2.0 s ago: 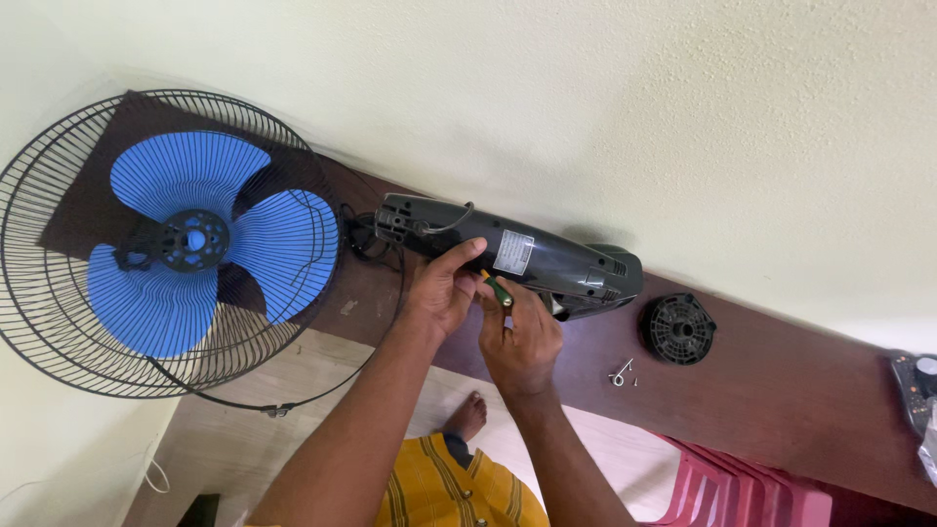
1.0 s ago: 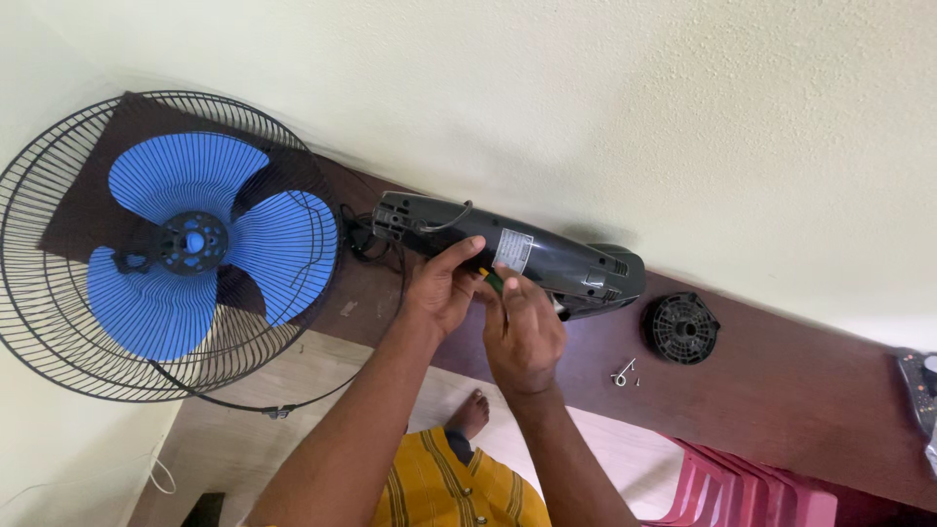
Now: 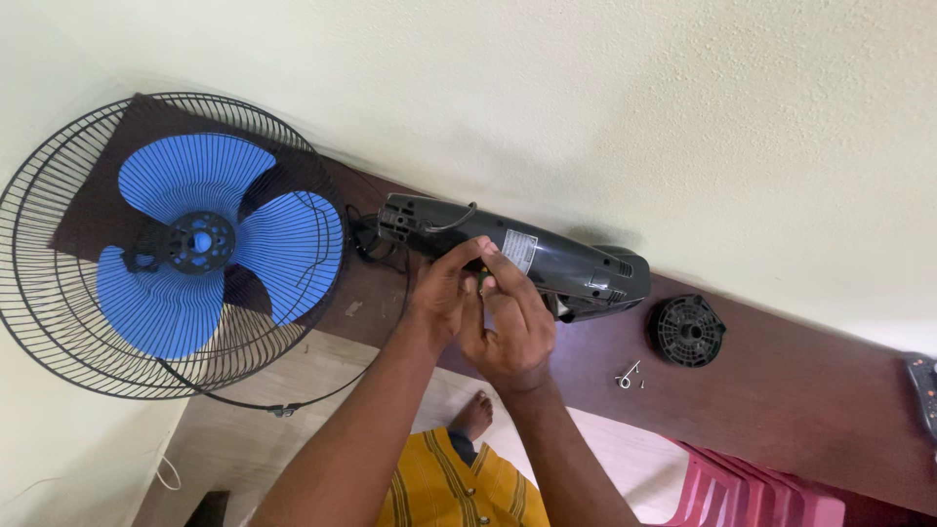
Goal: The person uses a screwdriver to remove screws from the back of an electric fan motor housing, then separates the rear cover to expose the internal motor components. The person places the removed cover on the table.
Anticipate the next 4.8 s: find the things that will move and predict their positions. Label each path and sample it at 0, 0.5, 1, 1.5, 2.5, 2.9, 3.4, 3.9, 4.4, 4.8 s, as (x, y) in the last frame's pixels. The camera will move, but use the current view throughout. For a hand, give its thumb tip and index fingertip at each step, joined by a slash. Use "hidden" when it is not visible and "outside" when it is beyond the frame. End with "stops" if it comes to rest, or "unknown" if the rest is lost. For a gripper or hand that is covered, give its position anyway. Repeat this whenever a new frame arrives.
black fan body with motor housing: (542, 259) (537, 256) (538, 263) (539, 263) (538, 260) (544, 262) (505, 264) (499, 255) stops
green and yellow screwdriver: (486, 277) (486, 280) (486, 283) (486, 291) (485, 288) (509, 295) (531, 246) (520, 239) (519, 242) (526, 251)
left hand: (484, 243)/(482, 246) (474, 250)/(466, 240) (478, 244)/(474, 243) (478, 245)/(476, 240) (474, 251)/(464, 244) (485, 248)/(466, 237) stops
right hand: (476, 278)/(489, 291) (473, 266)/(490, 288) (477, 282)/(488, 287) (480, 276)/(491, 271) (458, 267)/(494, 293) (491, 266)/(511, 299) (526, 240)/(525, 236) (508, 233)/(516, 232) (510, 240)/(516, 233) (523, 248)/(529, 239)

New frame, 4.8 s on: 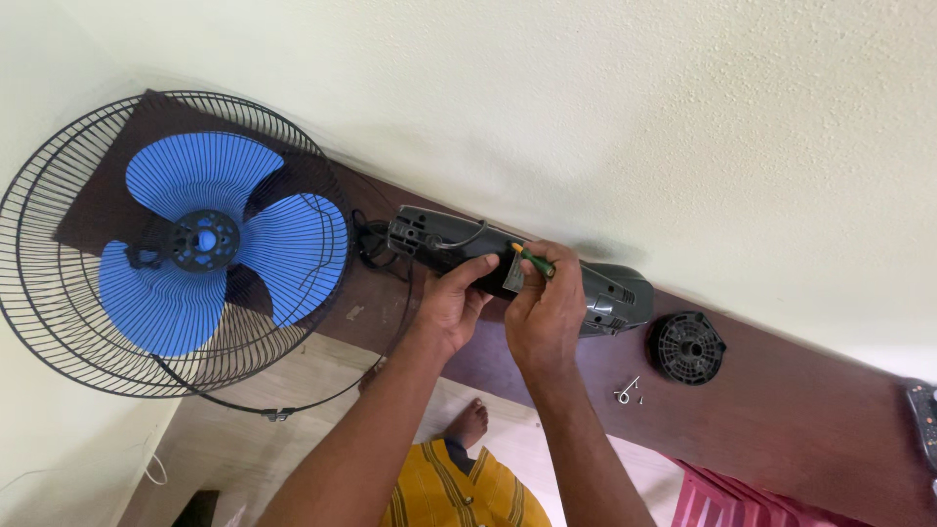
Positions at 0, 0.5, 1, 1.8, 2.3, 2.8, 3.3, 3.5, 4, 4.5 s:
green and yellow screwdriver: (534, 261) (529, 255) (527, 250) (539, 250) (535, 245) (527, 247) (532, 244) (520, 243) (510, 249) (517, 256)
right hand: (532, 258)/(538, 249) (531, 261)/(532, 244) (532, 262)/(527, 241) (536, 249)/(551, 242) (528, 239)/(544, 237) (514, 241)/(527, 239) (524, 242)/(542, 211) (524, 244)/(527, 217) (515, 239)/(523, 232) (501, 237)/(519, 241)

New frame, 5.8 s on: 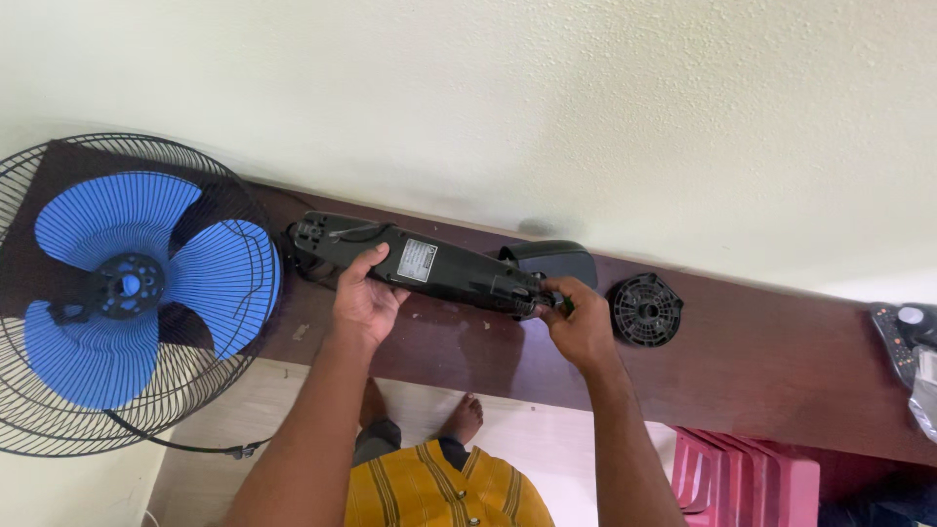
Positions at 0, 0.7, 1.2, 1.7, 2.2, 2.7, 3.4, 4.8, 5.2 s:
black fan body with motor housing: (454, 274) (461, 261) (470, 266) (475, 270) (485, 262) (465, 235) (462, 235) (440, 236) (421, 243)
green and yellow screwdriver: (556, 300) (568, 295) (558, 322) (557, 322) (554, 318) (546, 310) (535, 300) (581, 314) hidden
left hand: (382, 248)/(383, 241) (393, 235)/(374, 213) (407, 243)/(395, 228) (414, 252)/(386, 228) (440, 244)/(405, 216) (471, 255)/(423, 221) (497, 268)/(472, 241) (500, 275)/(469, 243) (479, 281)/(448, 246)
right hand: (538, 309)/(545, 285) (545, 295)/(546, 277) (559, 278)/(548, 269) (566, 281)/(549, 267) (565, 269)/(540, 257) (534, 237)/(513, 230) (523, 268)/(513, 236) (563, 270)/(566, 265) (537, 313)/(562, 267)

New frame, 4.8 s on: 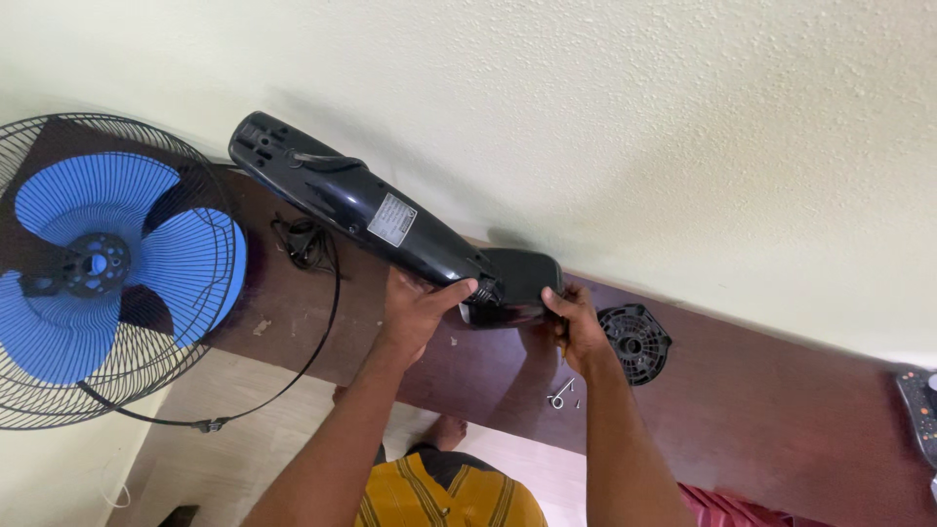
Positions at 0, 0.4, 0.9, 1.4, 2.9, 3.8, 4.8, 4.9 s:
black fan body with motor housing: (419, 242) (400, 247) (403, 248) (393, 260) (405, 279) (384, 258) (381, 267) (381, 266)
left hand: (472, 286)/(445, 251) (451, 291)/(424, 252) (446, 289)/(417, 261) (428, 281)/(403, 267) (441, 306)/(437, 307) (416, 302)/(440, 284) (414, 317)/(433, 302) (415, 318)/(445, 297)
right hand: (545, 287)/(552, 282) (515, 329)/(548, 283) (513, 337)/(534, 317) (509, 334)/(522, 346) (424, 343)/(468, 307) (416, 349)/(462, 316) (424, 352)/(464, 327) (424, 349)/(466, 320)

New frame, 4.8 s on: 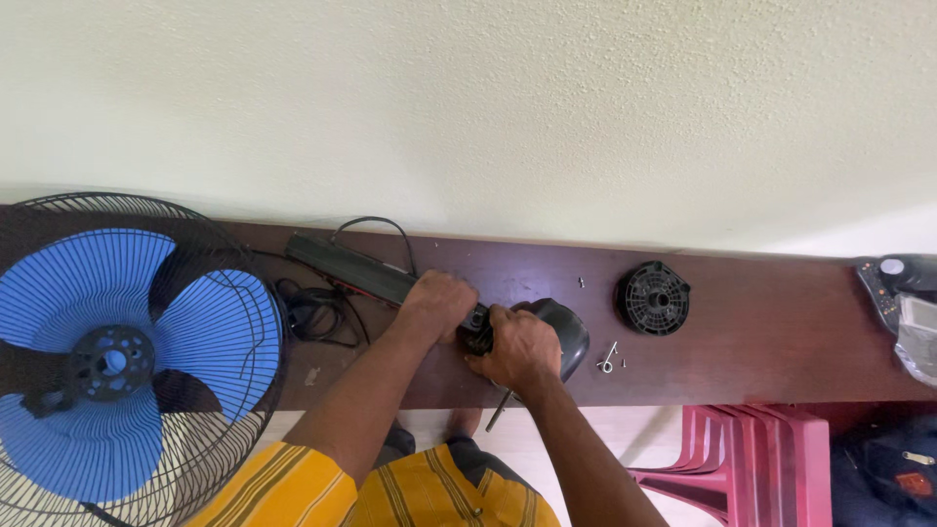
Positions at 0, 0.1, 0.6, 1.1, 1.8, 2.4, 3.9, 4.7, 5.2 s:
left hand: (444, 329)/(458, 310) (446, 330)/(469, 302) (461, 325)/(485, 303) (462, 320)/(478, 310) (449, 332)/(467, 314) (463, 319)/(479, 307) (438, 339)/(452, 307) (436, 329)/(457, 300) (444, 356)/(450, 317)
right hand: (470, 362)/(500, 329) (469, 360)/(500, 321) (468, 361)/(500, 322) (466, 363)/(499, 321) (467, 362)/(497, 326) (464, 360)/(497, 325) (473, 372)/(505, 335) (470, 368)/(492, 348) (468, 368)/(495, 333)

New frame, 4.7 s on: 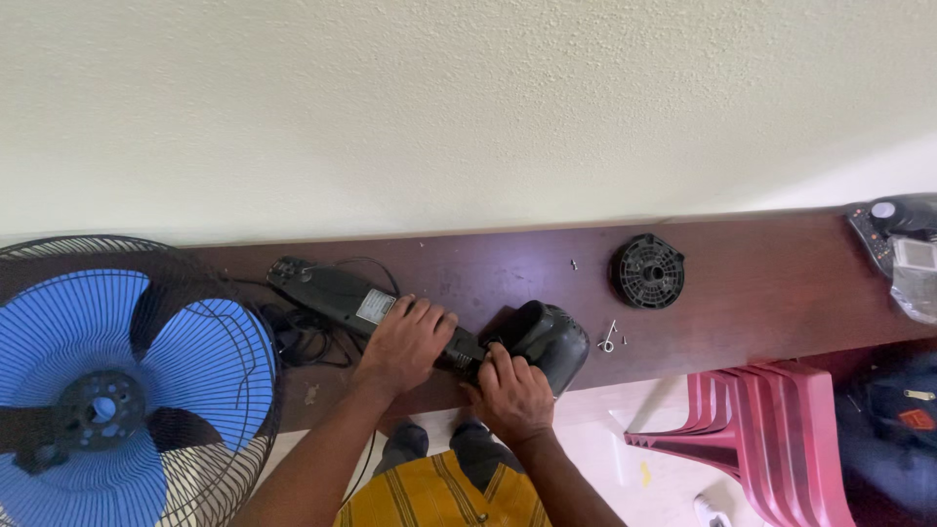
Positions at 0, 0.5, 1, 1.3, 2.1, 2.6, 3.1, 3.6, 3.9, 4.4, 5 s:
black fan body with motor housing: (400, 321) (400, 317) (408, 317) (409, 320) (421, 328) (418, 315) (406, 312) (401, 311) (400, 309) (413, 309) (422, 308)
left hand: (430, 345)/(449, 313) (440, 374)/(444, 329) (477, 370)/(448, 319) (457, 385)/(459, 335) (460, 377)/(459, 321) (458, 349)/(459, 294) (447, 342)/(454, 314) (442, 343)/(453, 316) (456, 355)/(462, 309) (454, 343)/(466, 308) (457, 347)/(467, 292)
right hand: (468, 384)/(489, 362) (465, 385)/(490, 346) (541, 339)/(565, 351) (539, 346)/(562, 345) (524, 388)/(609, 344) (520, 374)/(613, 334) (509, 401)/(595, 365) (509, 411)/(581, 369) (512, 404)/(581, 362) (520, 395)/(592, 352) (518, 400)/(588, 354)

